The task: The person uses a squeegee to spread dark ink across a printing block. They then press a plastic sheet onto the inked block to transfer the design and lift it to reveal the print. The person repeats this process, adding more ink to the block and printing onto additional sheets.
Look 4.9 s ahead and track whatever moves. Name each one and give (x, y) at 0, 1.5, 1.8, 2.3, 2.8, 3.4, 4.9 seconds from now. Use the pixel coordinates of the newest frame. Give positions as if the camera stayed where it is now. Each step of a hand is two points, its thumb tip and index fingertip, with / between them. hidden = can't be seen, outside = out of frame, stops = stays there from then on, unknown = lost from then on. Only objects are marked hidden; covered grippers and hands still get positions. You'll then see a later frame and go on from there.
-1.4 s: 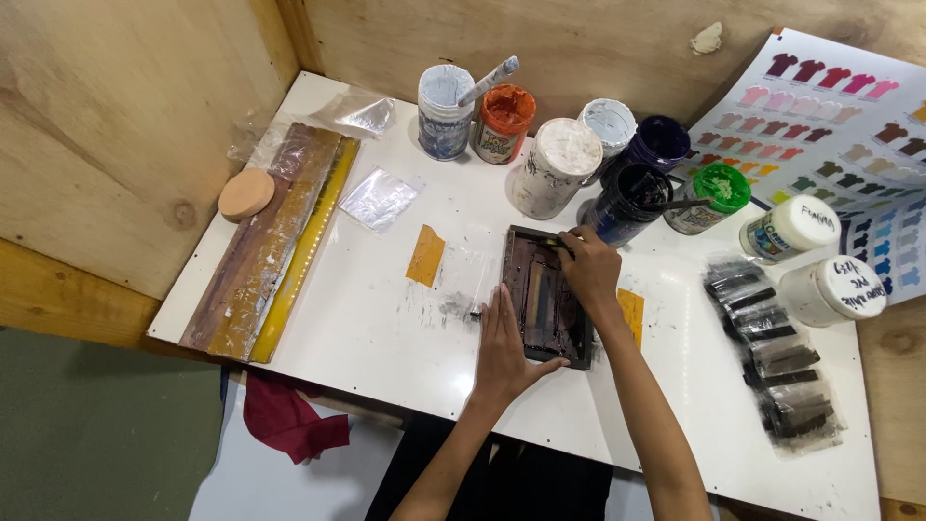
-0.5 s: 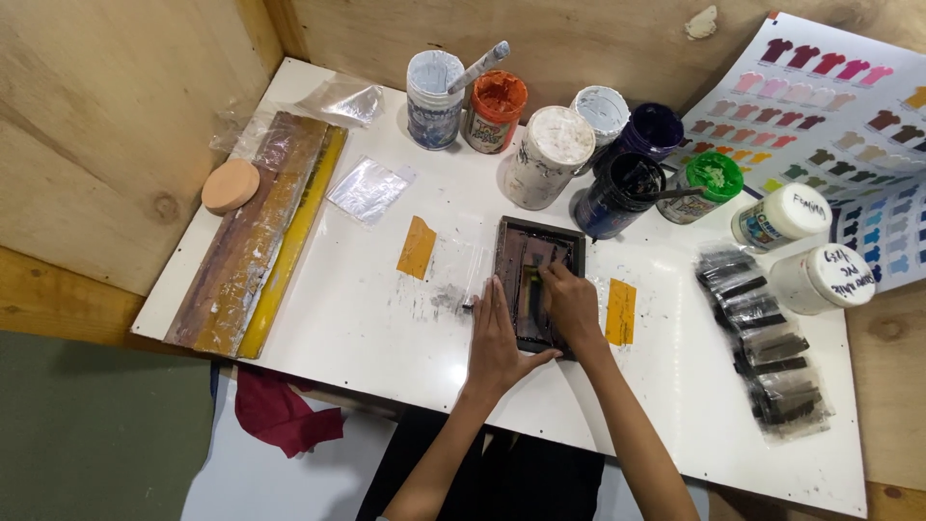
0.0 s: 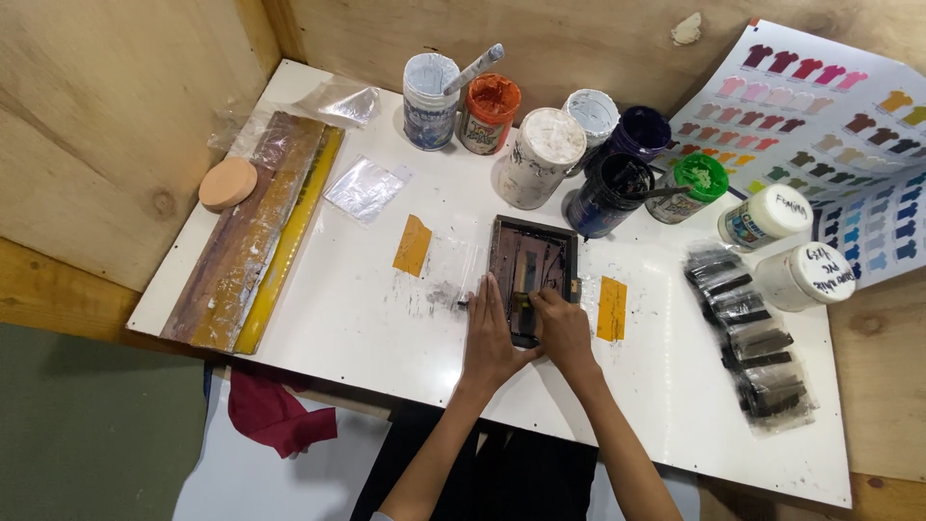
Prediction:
small yellow squeegee: (527, 300) (539, 322) (530, 318) (532, 277) (534, 247) (535, 236) (498, 232)
left hand: (545, 350)/(495, 278) (548, 349)/(497, 278) (546, 350)/(495, 278) (550, 347)/(494, 276) (555, 350)/(493, 276) (554, 350)/(495, 277) (505, 340)/(496, 329)
right hand: (540, 309)/(530, 299) (540, 332)/(539, 308) (541, 322)/(535, 307) (540, 283)/(537, 270) (541, 253)/(540, 241) (539, 240)/(541, 227) (594, 290)/(604, 264)

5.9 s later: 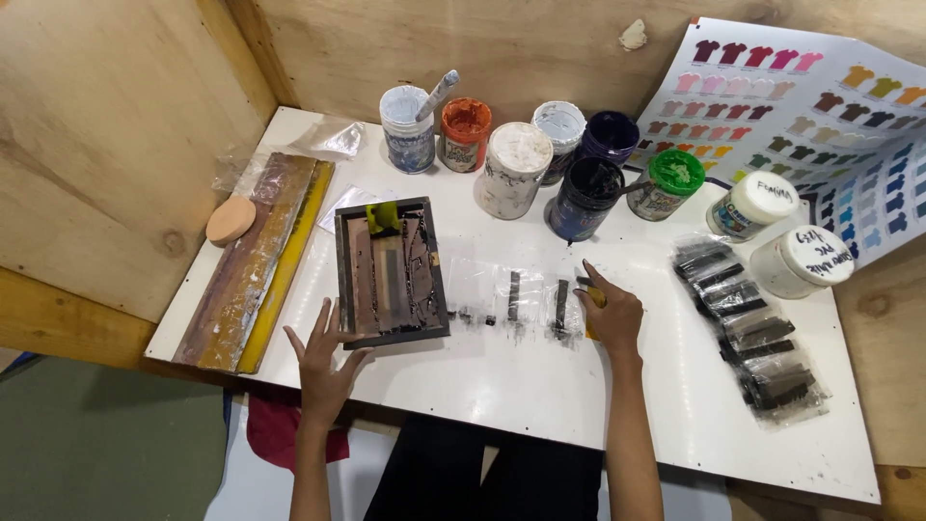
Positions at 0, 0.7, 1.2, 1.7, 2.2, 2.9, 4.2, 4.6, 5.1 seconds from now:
small black screen-printing frame: (391, 272) (469, 290) stops
small yellow squeegee: (382, 219) (382, 219) (382, 219) (471, 243) (467, 243) (464, 246) (471, 250) (473, 257) (471, 266)
left hand: (375, 346)/(365, 340) (443, 348)/(435, 340) (444, 344)/(437, 336) (446, 346)/(439, 329) (476, 354)/(411, 290) (497, 347)/(429, 290) stops
right hand: (578, 294)/(587, 265) (591, 282)/(604, 262) (584, 281)/(588, 267) (495, 244)/(483, 220) (488, 250)/(480, 227) (481, 250)/(483, 242) (486, 246)/(483, 239) (489, 258)/(484, 249) (486, 271)/(480, 267)

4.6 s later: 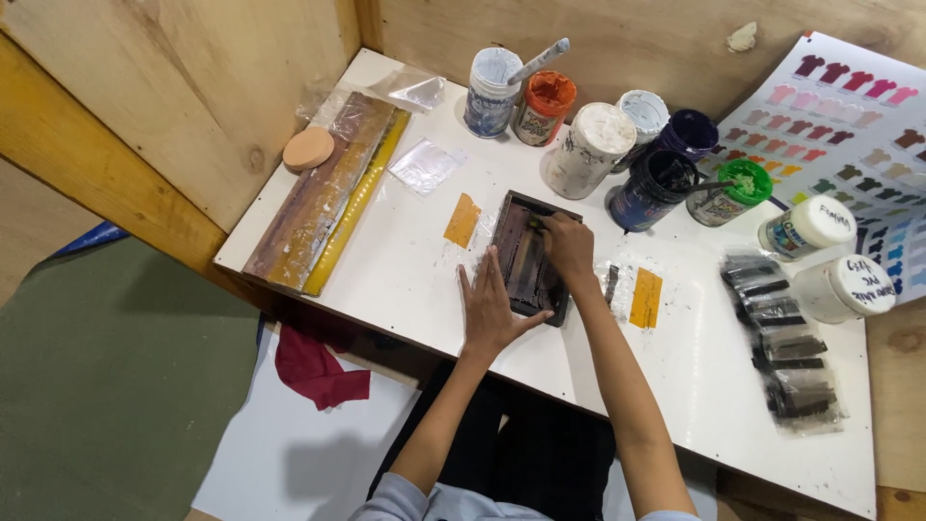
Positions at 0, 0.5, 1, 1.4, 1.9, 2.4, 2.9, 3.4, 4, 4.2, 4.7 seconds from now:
small yellow squeegee: (538, 224) (535, 233) (531, 257) (524, 267) (520, 271) (519, 282) (543, 263) (530, 285) (525, 285) (525, 283) (528, 265)
left hand: (552, 314)/(494, 247) (551, 313)/(496, 246) (546, 317)/(497, 249) (537, 316)/(498, 249) (528, 314)/(499, 248) (503, 309)/(500, 244) (547, 310)/(498, 242) stops
right hand: (545, 231)/(542, 222) (540, 243)/(535, 238) (532, 269)/(525, 263) (528, 280)/(522, 274) (528, 285)/(523, 275) (528, 296)/(520, 287) (546, 268)/(542, 258) (533, 290)/(529, 279) (532, 293)/(532, 280) (533, 289)/(534, 286) (540, 267)/(536, 271)

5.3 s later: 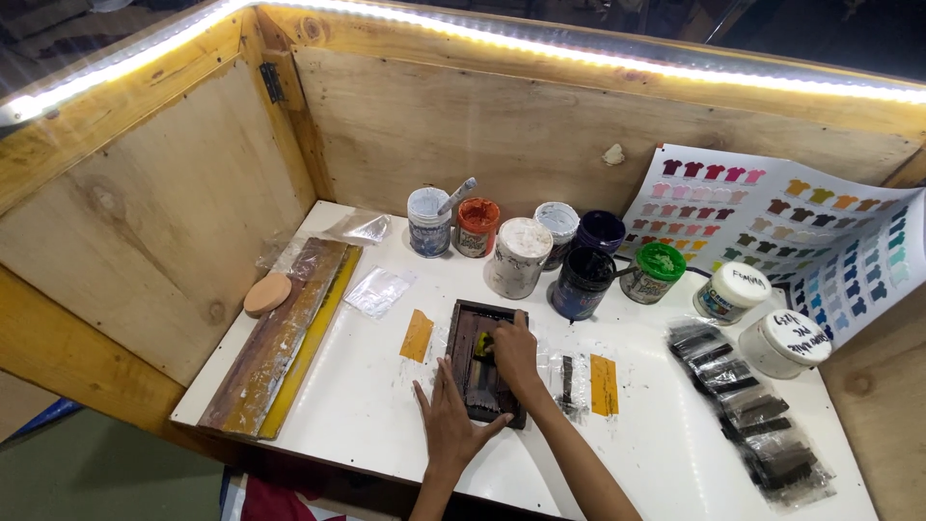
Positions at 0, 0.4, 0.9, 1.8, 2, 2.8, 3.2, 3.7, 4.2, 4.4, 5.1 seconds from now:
small yellow squeegee: (485, 346) (486, 343) (487, 332) (496, 308) (496, 307) (485, 324) (483, 352) (478, 381) (481, 366) (480, 378) (481, 374)
right hand: (494, 344)/(501, 346) (492, 344)/(502, 346) (496, 331)/(496, 329) (499, 308)/(503, 295) (499, 309)/(500, 307) (503, 338)/(490, 323) (501, 371)/(486, 349) (502, 405)/(485, 378) (497, 370)/(493, 368) (491, 376)/(494, 380) (492, 381)/(493, 374)

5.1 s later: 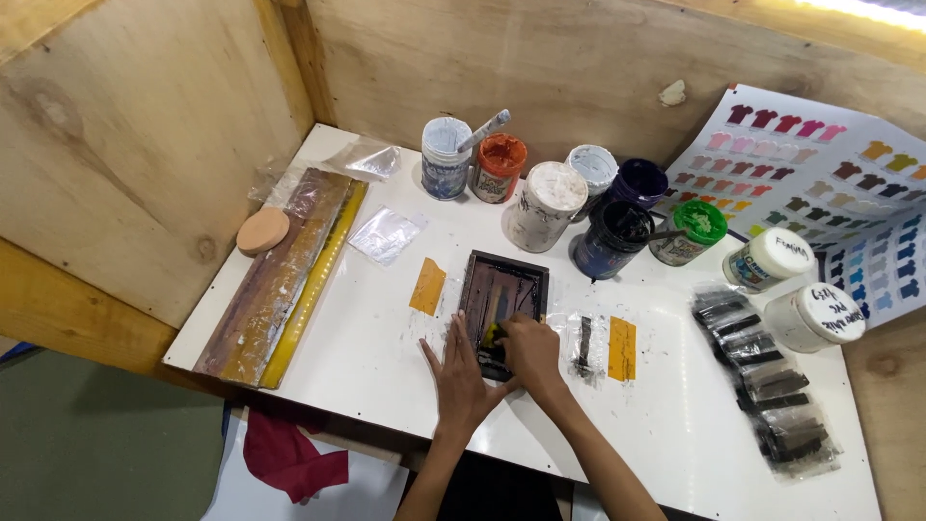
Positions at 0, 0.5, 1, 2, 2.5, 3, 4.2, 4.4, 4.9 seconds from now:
small black screen-printing frame: (502, 316) (502, 316) (502, 316) (499, 318) (499, 316) (500, 316) (483, 301) (444, 290) (427, 289)
small yellow squeegee: (495, 334) (498, 292) (503, 265) (525, 284) stops
clear plastic sheet with black printed stripes: (567, 336) (567, 336) (567, 336) (567, 336) (567, 336) (559, 341) (546, 337) (547, 334) (561, 332)
left hand: (527, 381)/(459, 319) (529, 376)/(458, 315) (528, 375)/(458, 317) (498, 384)/(473, 354) (499, 381)/(467, 359) (494, 379)/(452, 332) (473, 366)/(435, 331) (439, 357)/(393, 321) (419, 358)/(381, 318)
right hand: (504, 340)/(505, 332) (509, 303)/(510, 302) (521, 273)/(514, 275) (611, 323)/(622, 296) (605, 327)/(618, 293) (615, 323)/(644, 297) (608, 326)/(635, 298) (609, 327)/(636, 299) (626, 328)/(653, 304)

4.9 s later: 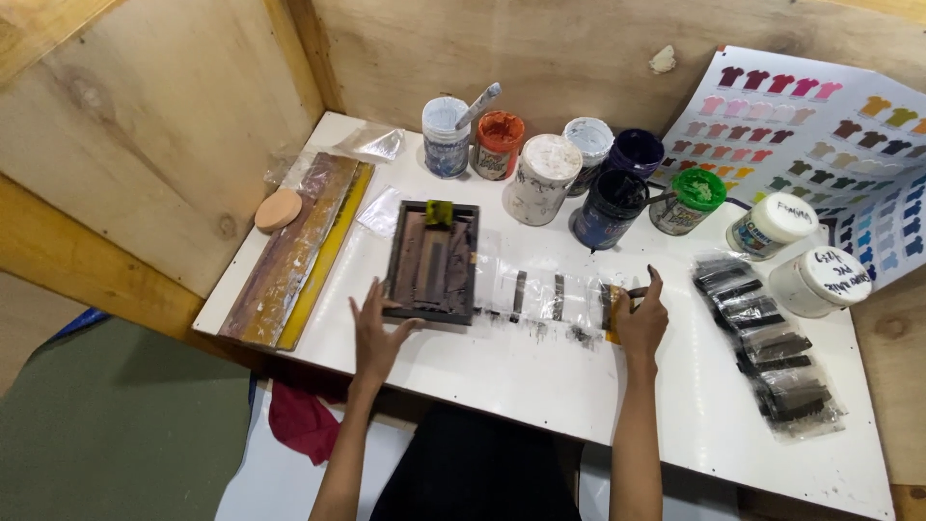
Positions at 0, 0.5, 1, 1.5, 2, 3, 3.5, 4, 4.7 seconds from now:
small black screen-printing frame: (431, 262) (485, 277) stops
small yellow squeegee: (440, 214) (440, 214) (440, 214) (440, 214) (440, 214) (446, 201) (454, 201) (463, 210) (452, 209)
left hand: (421, 321)/(385, 285) (473, 336)/(438, 294) (476, 333)/(452, 322) (476, 331)/(452, 322) (443, 328)/(425, 290) unknown
right hand: (624, 293)/(651, 269) (640, 290)/(673, 272) (636, 292)/(667, 274) (635, 294)/(666, 274) (555, 268)/(559, 239) (490, 230)/(485, 193) (493, 225)/(498, 219) (494, 229)/(494, 222) (492, 234)/(491, 227)

